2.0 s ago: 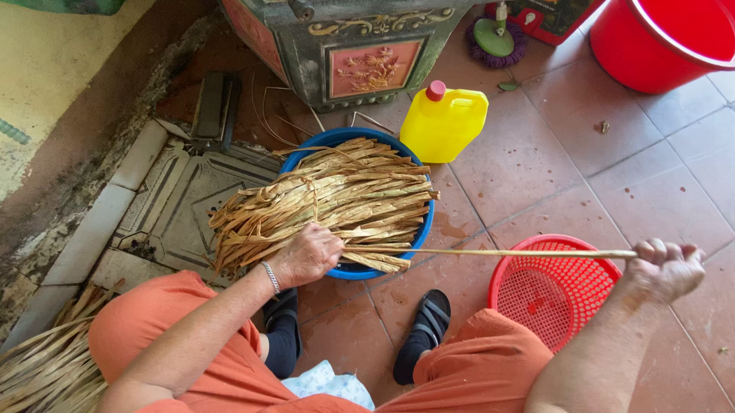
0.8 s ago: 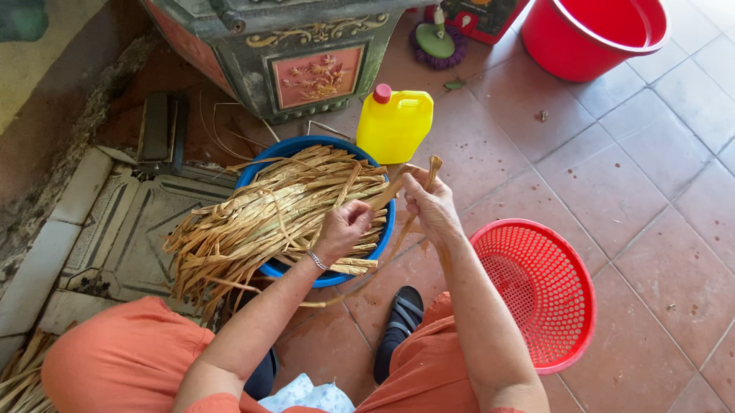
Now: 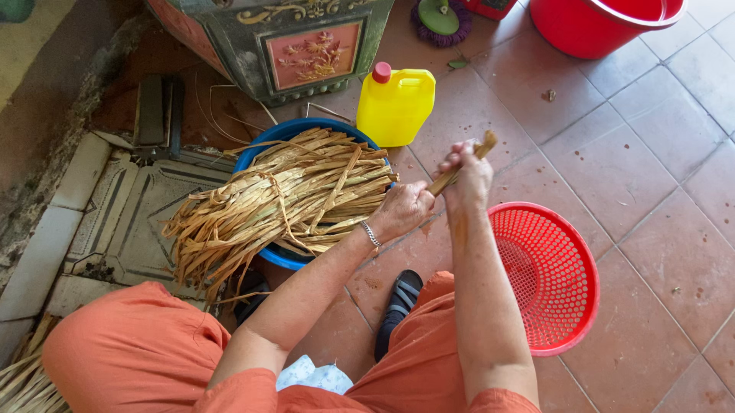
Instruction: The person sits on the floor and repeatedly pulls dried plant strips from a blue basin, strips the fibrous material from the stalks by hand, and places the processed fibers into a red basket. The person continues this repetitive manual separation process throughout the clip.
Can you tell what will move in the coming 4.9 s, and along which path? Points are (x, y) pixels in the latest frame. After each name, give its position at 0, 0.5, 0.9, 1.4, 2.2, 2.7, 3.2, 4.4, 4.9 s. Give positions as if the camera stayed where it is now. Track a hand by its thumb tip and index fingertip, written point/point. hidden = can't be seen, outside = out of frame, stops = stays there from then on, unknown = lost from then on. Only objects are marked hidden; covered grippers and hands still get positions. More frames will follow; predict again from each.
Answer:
small bunch of dried plant strips: (436, 189) (436, 215) (431, 230) (448, 238) (483, 236) (428, 204) (406, 198) (477, 217) (497, 226)
left hand: (428, 192)/(425, 198) (421, 228)/(422, 234) (410, 254)/(405, 261) (374, 283)/(371, 284) (297, 273)/(302, 272) (344, 209)/(342, 196) (383, 192)/(379, 180) (431, 258)/(426, 259) (344, 273)/(342, 273)
right hand: (469, 145)/(459, 150) (515, 139)/(503, 147) (549, 151)/(537, 155) (592, 169)/(584, 172) (674, 208)/(651, 201) (503, 156)/(486, 151) (424, 156)/(412, 154) (599, 175)/(588, 179) (656, 199)/(638, 198)

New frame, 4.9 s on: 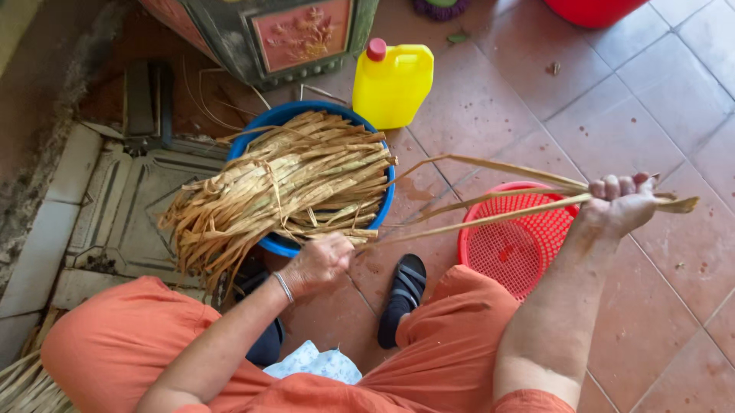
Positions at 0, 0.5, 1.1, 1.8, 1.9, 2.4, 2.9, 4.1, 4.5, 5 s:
small bunch of dried plant strips: (500, 209) (487, 196) (366, 152) (313, 187) (313, 189) (345, 162) (543, 120) (498, 206) stops
small bunch of dried plant strips: hidden hidden hidden hidden hidden hidden hidden hidden (422, 141) (461, 154)
large tied bundle of dried plant stalks: (276, 187) (276, 187) (276, 187) (255, 174) (251, 174) (260, 174) (275, 184) stops
left hand: (345, 261)/(342, 261) (437, 251)/(426, 163) (291, 188)/(293, 189) (286, 205)/(296, 181) (287, 208)/(297, 185) (302, 211)/(303, 176) (347, 240)/(354, 226) (381, 190)/(381, 178) (421, 147)/(413, 144) (455, 162)/(448, 160)
right hand: (665, 175)/(646, 176) (624, 157)/(588, 155) (442, 134)/(440, 136) (328, 215)/(321, 192) (326, 220)/(318, 197) (377, 137)/(384, 140) (686, 182)/(666, 176) (462, 206)/(453, 197) (440, 133)/(427, 124) (486, 131)/(474, 137)

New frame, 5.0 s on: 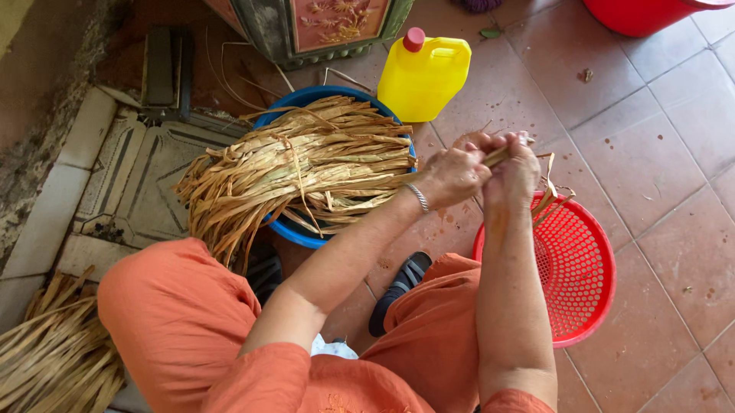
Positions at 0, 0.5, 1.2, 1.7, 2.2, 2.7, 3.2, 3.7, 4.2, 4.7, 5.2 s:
small bunch of dried plant strips: (491, 158) (489, 210) (486, 226) (493, 237) (472, 218) (471, 199) (468, 188) (447, 182) (437, 191) (423, 177) (431, 176)
left hand: (485, 166)/(477, 162) (458, 226)/(452, 227) (390, 241)/(384, 241) (338, 226)/(336, 227) (294, 224)/(297, 226) (293, 163)/(296, 167) (165, 33)/(176, 41) (239, 142)/(236, 140) (307, 128)/(305, 131) (390, 156)/(394, 148) (445, 151)/(442, 153)
right hand: (521, 137)/(508, 142) (595, 162)/(587, 166) (659, 195)/(649, 198) (702, 247)/(692, 255) (700, 211)/(678, 206) (647, 147)/(626, 163) (538, 104)/(529, 105) (494, 103)/(481, 104) (432, 117)/(426, 123) (418, 113)/(412, 118) (478, 114)/(470, 121)

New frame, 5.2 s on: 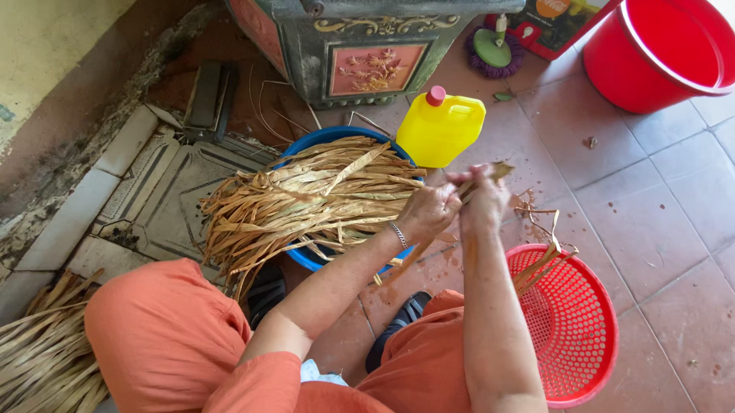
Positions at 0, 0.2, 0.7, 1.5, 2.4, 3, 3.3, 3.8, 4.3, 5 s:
small bunch of dried plant strips: (442, 218) (466, 227) (475, 246) (497, 233) (453, 211) (437, 208) (440, 201) (465, 225) (482, 251) (510, 261)
left hand: (457, 196)/(454, 198) (435, 248)/(425, 251) (371, 270)/(369, 268) (344, 205)/(350, 188) (413, 217)/(417, 206) (443, 182)/(440, 187) (441, 189)/(442, 193) (431, 245)/(427, 251) (385, 275)/(382, 276) (327, 257)/(325, 256)
right hand: (490, 167)/(482, 172) (562, 182)/(549, 183) (617, 224)/(601, 221) (586, 203)/(568, 196) (472, 170)/(461, 167) (457, 167)/(444, 169) (467, 159)/(457, 165) (535, 174)/(526, 179) (610, 225)/(599, 225) (673, 263)/(655, 263)

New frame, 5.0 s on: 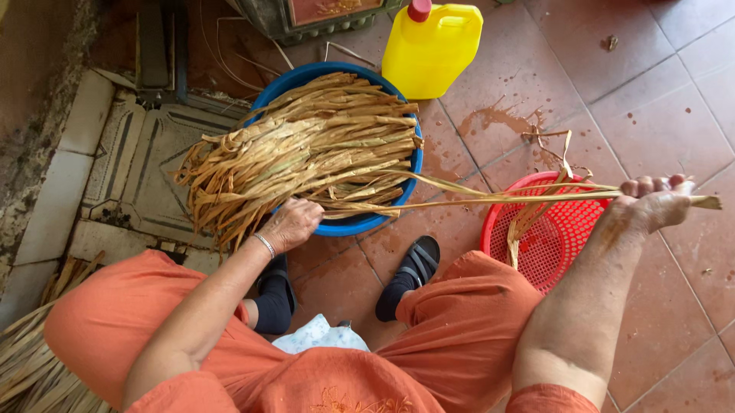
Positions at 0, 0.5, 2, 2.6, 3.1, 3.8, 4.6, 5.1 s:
small bunch of dried plant strips: (517, 196) (497, 174) (432, 165) (450, 155) (472, 178) (509, 158) (409, 150) (344, 192)
left hand: (320, 215)/(319, 214) (352, 167)/(355, 164) (432, 115)/(433, 134) (427, 181)/(426, 198) (398, 229)/(393, 242) (339, 211)/(341, 184) (341, 186)/(326, 168) (323, 189)/(321, 189)
right hand: (702, 176)/(680, 179) (627, 124)/(595, 122) (442, 97)/(426, 102) (517, 87)/(510, 89) (595, 113)/(587, 111) (664, 126)/(656, 118) (492, 101)/(486, 100) (358, 190)/(351, 177)

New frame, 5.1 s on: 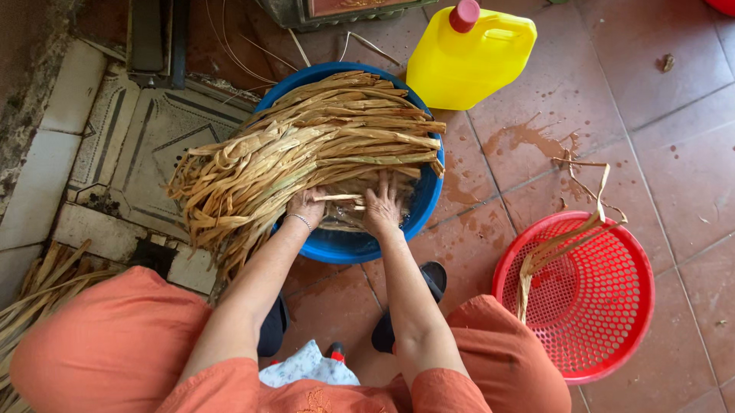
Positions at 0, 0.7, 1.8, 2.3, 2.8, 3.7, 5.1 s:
small bunch of dried plant strips: (350, 206) (377, 189) (377, 209) (354, 189) (335, 188) (383, 207) (351, 215)
left hand: (328, 200)/(326, 198) (372, 181)/(362, 173) (387, 193)/(392, 189) (339, 143)/(360, 140) (328, 141)/(346, 130) (390, 211)/(388, 201) (343, 179)/(341, 160)
right hand: (366, 208)/(361, 192) (382, 179)/(377, 191) (377, 176)/(375, 163) (352, 182)/(352, 162) (343, 180)/(345, 146) (424, 164)/(410, 155) (353, 203)/(361, 172)

